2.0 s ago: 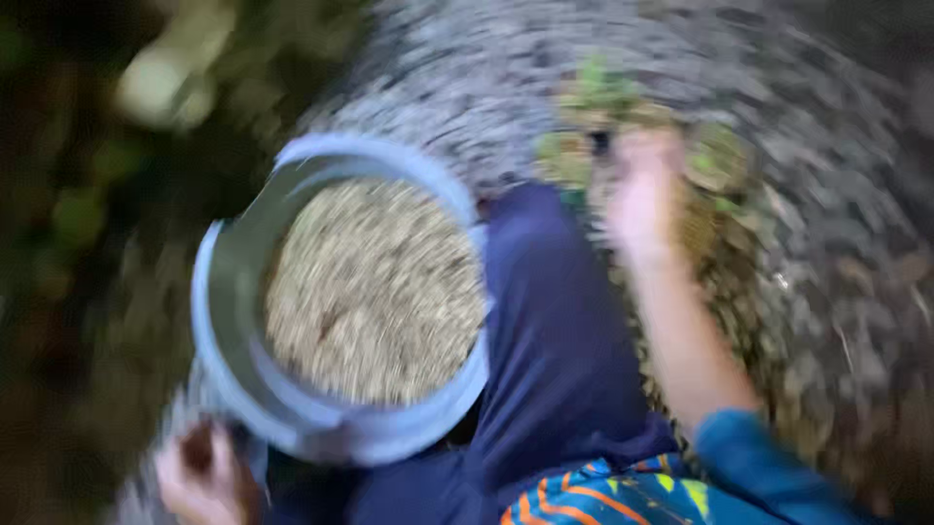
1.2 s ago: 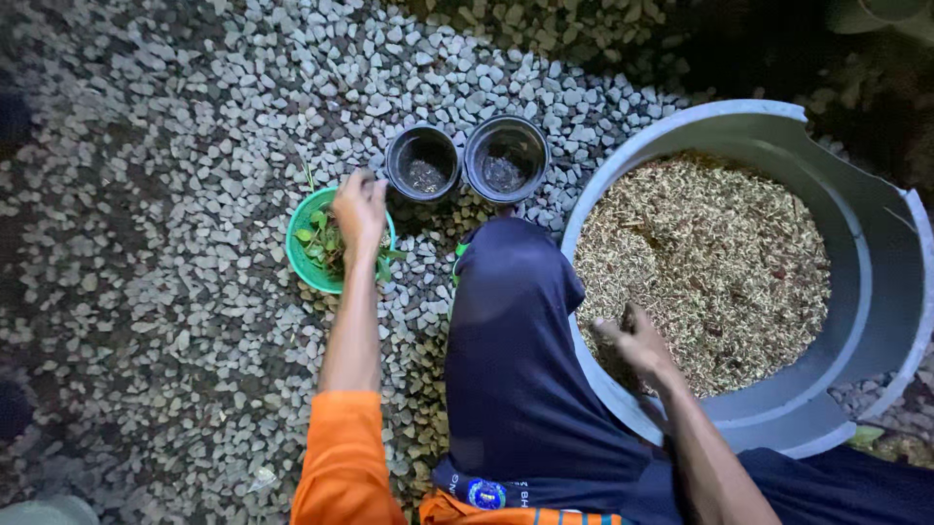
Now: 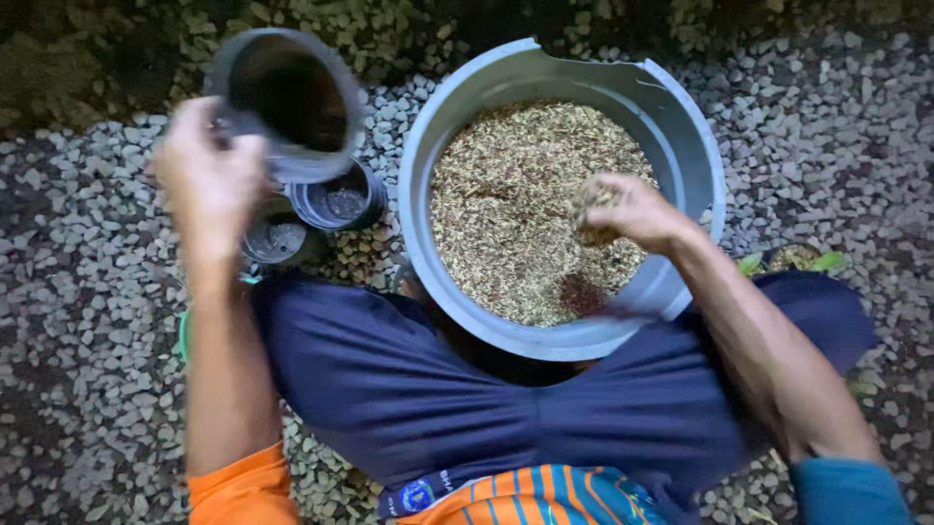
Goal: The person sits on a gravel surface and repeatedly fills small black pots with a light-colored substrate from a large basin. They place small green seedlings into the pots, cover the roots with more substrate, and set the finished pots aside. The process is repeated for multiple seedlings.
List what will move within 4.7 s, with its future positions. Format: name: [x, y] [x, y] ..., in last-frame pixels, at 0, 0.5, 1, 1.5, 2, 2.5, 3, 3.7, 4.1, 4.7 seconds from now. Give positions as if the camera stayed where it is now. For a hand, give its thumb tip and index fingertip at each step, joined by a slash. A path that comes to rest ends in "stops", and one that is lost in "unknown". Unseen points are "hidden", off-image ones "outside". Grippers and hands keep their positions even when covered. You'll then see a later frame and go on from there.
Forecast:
small black plastic pot: [286, 105] [524, 236] [478, 161] [446, 102] [504, 173] [500, 220] [502, 218] [497, 224] [501, 220] [489, 206]
left hand: [242, 145]/[227, 114] [493, 232]/[489, 214] [441, 168]/[434, 152] [403, 118]/[401, 104] [471, 176]/[466, 163] [467, 220]/[471, 204] [463, 207]/[459, 202] [462, 216]/[468, 204] [469, 189]/[463, 179] [465, 182]/[453, 167]
right hand: [590, 223]/[583, 211] [540, 225]/[541, 193] [598, 251]/[612, 212] [469, 168]/[484, 143] [565, 258]/[549, 229] [524, 209]/[528, 170] [541, 196]/[533, 186] [531, 195]/[534, 168] [548, 243]/[547, 236] [528, 215]/[514, 203]

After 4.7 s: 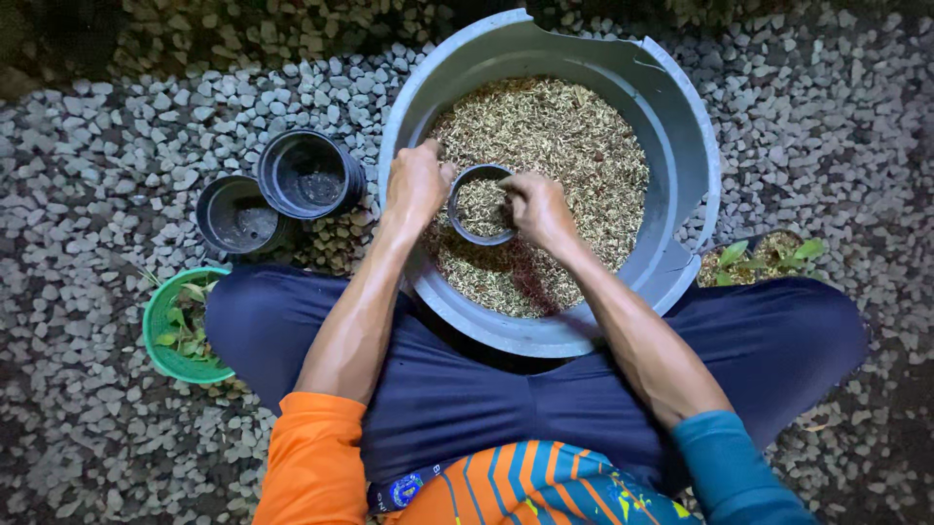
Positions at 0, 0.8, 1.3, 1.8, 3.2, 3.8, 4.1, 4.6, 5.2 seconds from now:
small green seedling: hidden hidden hidden hidden [494, 203] [478, 190] [470, 176] [451, 170] [468, 181]
left hand: [451, 165]/[437, 149] [261, 320]/[249, 315] [229, 304]/[226, 302] [222, 291]/[215, 289] [475, 219]/[483, 170] [483, 199]/[479, 187] [466, 176]/[463, 181] [447, 170]/[445, 174] [463, 181]/[461, 182]
right hand: [517, 200]/[502, 188] [546, 186]/[546, 172] [561, 199]/[566, 192] [557, 202]/[562, 194] [516, 192]/[507, 193] [530, 173]/[520, 185] [526, 271]/[529, 236] [540, 200]/[540, 202] [540, 203]/[536, 193]

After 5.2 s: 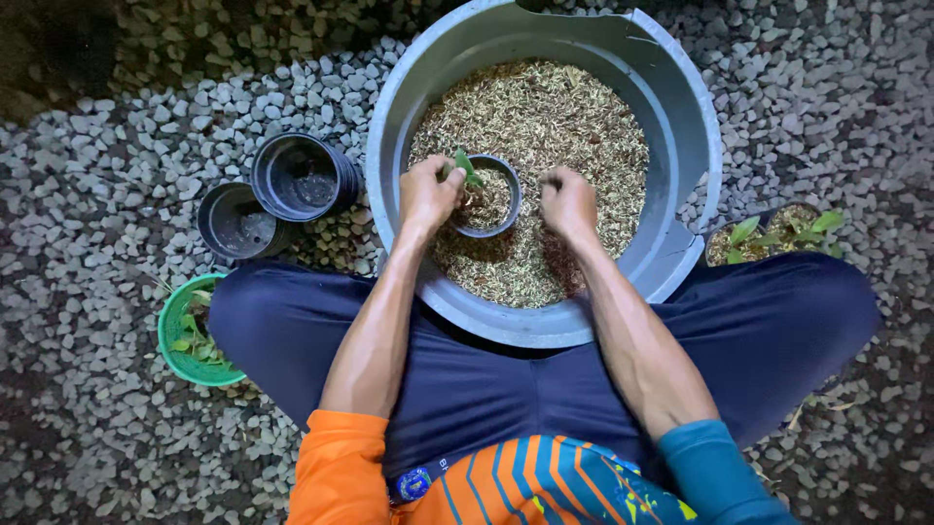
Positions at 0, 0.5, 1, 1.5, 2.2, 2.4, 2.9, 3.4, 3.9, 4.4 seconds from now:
small green seedling: [467, 169] [474, 177] [465, 178] [482, 184] [481, 186] [483, 189] [487, 185] [488, 187] [479, 189] [480, 183]
left hand: [462, 169]/[460, 171] [468, 179]/[467, 178] [465, 179]/[463, 178] [475, 186]/[474, 183] [476, 191]/[473, 182] [480, 187]/[477, 177] [482, 191]/[482, 177] [482, 194]/[484, 192] [488, 206]/[476, 181] [480, 194]/[482, 185]
right hand: [544, 188]/[539, 177] [527, 252]/[523, 246] [509, 203]/[514, 164] [536, 209]/[536, 205] [514, 195]/[513, 159] [516, 185]/[505, 163] [512, 172]/[510, 146] [514, 200]/[494, 187] [510, 292]/[508, 253] [495, 229]/[489, 221]

